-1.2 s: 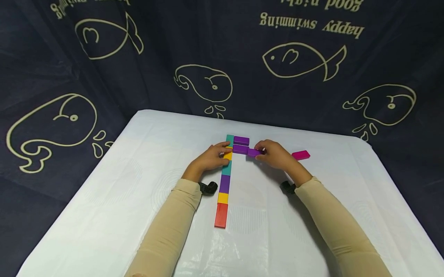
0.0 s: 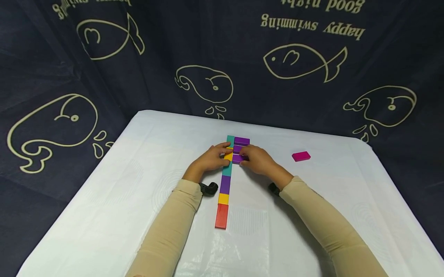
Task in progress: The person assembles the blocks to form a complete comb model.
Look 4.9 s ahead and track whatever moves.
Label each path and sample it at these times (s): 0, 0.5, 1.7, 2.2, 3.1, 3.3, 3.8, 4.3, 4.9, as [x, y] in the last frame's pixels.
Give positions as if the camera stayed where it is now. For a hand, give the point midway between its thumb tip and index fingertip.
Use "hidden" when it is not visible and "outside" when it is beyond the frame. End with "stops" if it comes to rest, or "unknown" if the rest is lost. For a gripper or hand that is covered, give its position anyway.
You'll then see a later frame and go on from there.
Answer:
magenta rectangular block: [301, 156] [301, 156] hidden [301, 156] [299, 157] [297, 157] [293, 156] [284, 158] [272, 160]
right hand: [240, 160] [240, 161] [288, 152] [304, 156] [304, 158] [302, 157] [297, 157] [289, 159] [275, 162]

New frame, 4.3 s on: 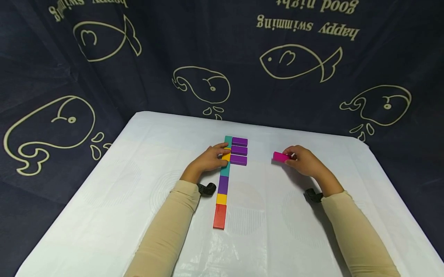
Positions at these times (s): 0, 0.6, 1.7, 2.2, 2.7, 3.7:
magenta rectangular block: [282, 158] [269, 160] [241, 169] stops
right hand: [287, 158] [273, 161] [244, 170] [241, 171] stops

